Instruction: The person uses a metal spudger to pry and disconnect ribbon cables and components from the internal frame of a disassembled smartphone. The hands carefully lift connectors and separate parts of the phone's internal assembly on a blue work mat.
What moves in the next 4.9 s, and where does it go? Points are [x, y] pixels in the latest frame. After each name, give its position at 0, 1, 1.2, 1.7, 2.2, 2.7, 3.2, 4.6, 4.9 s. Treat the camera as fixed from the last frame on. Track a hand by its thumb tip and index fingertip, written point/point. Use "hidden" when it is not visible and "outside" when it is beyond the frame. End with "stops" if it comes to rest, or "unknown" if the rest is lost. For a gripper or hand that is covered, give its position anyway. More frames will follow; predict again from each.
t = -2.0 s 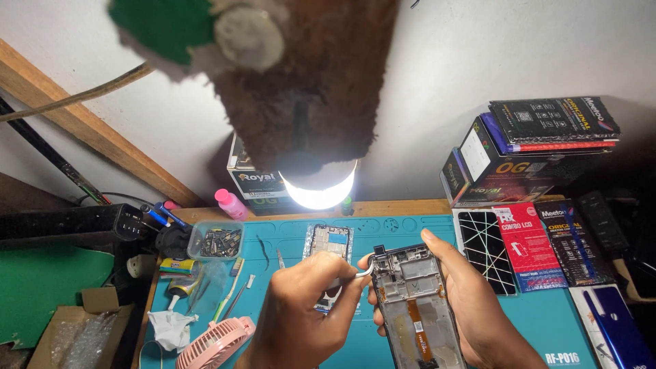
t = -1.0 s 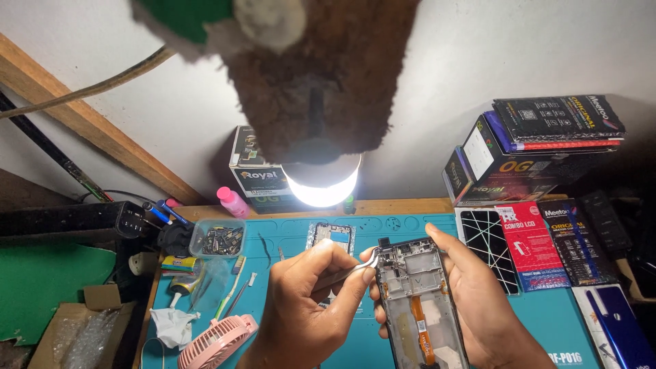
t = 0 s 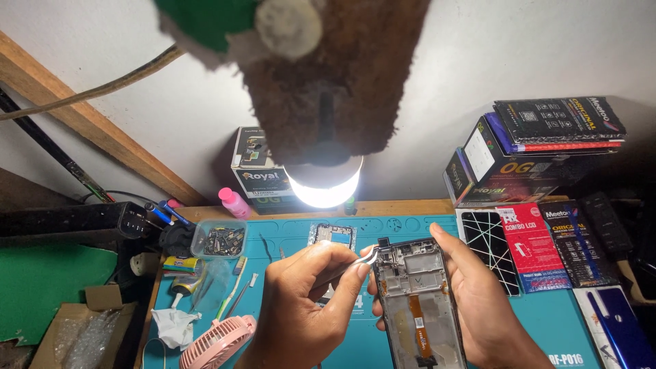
disassembled smartphone frame with orange ribbon cable: [417, 305] [426, 317] [426, 318] [421, 313] [425, 319] [428, 320] [430, 313] [427, 323] [425, 322]
curved metal tweezers: [346, 268] [352, 276] [353, 275] [334, 275] [348, 275] [351, 277] [347, 280] [350, 285] [352, 284]
left hand: [363, 266]/[358, 279] [365, 276]/[347, 295] [365, 276]/[347, 295] [362, 266]/[347, 287] [364, 275]/[344, 293] [363, 277]/[343, 294] [372, 269]/[358, 298] [363, 290]/[345, 301] [364, 287]/[347, 305]
right hand: [433, 226]/[369, 257] [431, 237]/[376, 284] [431, 238]/[377, 284] [426, 233]/[375, 280] [426, 240]/[378, 280] [429, 237]/[377, 286] [439, 229]/[383, 276] [420, 256]/[375, 284] [413, 258]/[373, 300]

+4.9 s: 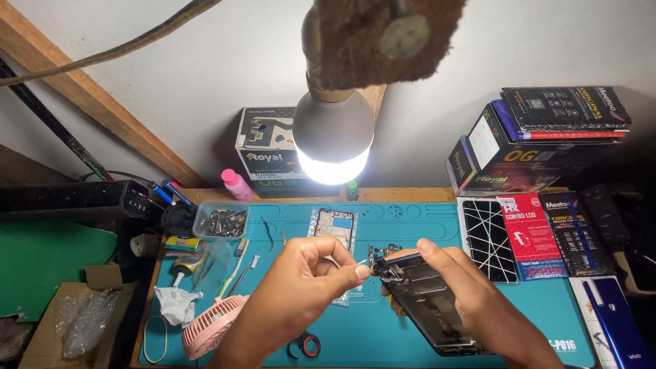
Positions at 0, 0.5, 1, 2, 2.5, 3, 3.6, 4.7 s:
disassembled smartphone frame with orange ribbon cable: [427, 303] [430, 302] [422, 310] [459, 201] [433, 211] [431, 216] [426, 220] [438, 238]
curved metal tweezers: [356, 265] [328, 253] [344, 253] [408, 312] [399, 312] [397, 313] [395, 312] [405, 320]
left hand: [368, 268]/[351, 285] [360, 253]/[344, 272] [380, 256]/[379, 269] [430, 304]/[415, 316] [428, 304]/[405, 324] [427, 306]/[405, 322] [423, 306]/[401, 321] [432, 317]/[407, 326]
right hand: [418, 241]/[376, 281] [433, 217]/[377, 266] [421, 217]/[375, 248] [510, 171]/[432, 165] [475, 184]/[402, 185] [474, 188]/[402, 188] [468, 195]/[401, 192] [480, 186]/[412, 198]

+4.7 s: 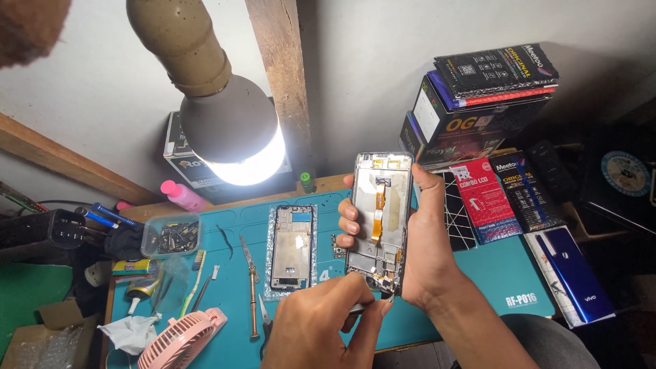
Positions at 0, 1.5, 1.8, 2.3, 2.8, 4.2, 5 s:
disassembled smartphone frame with orange ribbon cable: [379, 220] [387, 218] [390, 213] [381, 217] [390, 216] [394, 212] [400, 211]
curved metal tweezers: [358, 309] [369, 309] [367, 306] [370, 307] [372, 305] [364, 302] [334, 273]
left hand: [384, 301]/[360, 315] [385, 299]/[358, 326] [384, 299]/[363, 312] [387, 301]/[359, 321] [387, 300]/[363, 320] [391, 306]/[376, 303] [352, 271]/[349, 262]
right hand: [413, 162]/[348, 184] [425, 161]/[362, 179] [432, 160]/[360, 171] [417, 163]/[372, 144] [428, 164]/[389, 144] [434, 153]/[385, 137] [442, 155]/[388, 128]

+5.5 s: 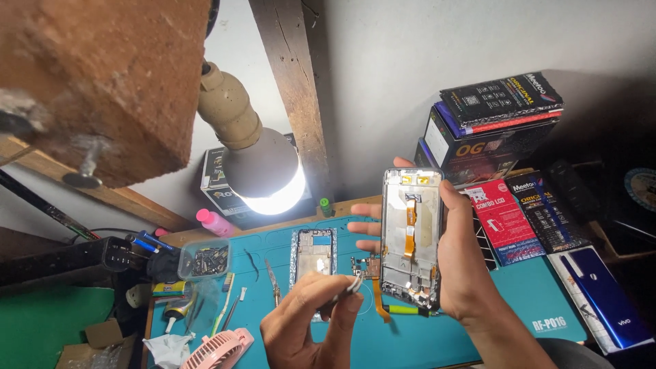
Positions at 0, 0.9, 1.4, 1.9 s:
disassembled smartphone frame with orange ribbon cable: [411, 237] [381, 352] [372, 355] outside
curved metal tweezers: [343, 293] [293, 298] [295, 297] [279, 297]
left hand: [356, 290]/[356, 283] [313, 288]/[316, 278] [319, 294]/[317, 285] [291, 282]/[295, 281]
right hand: [445, 181]/[391, 165] [349, 339]/[355, 346] [349, 338]/[344, 317] [327, 299]/[318, 264]

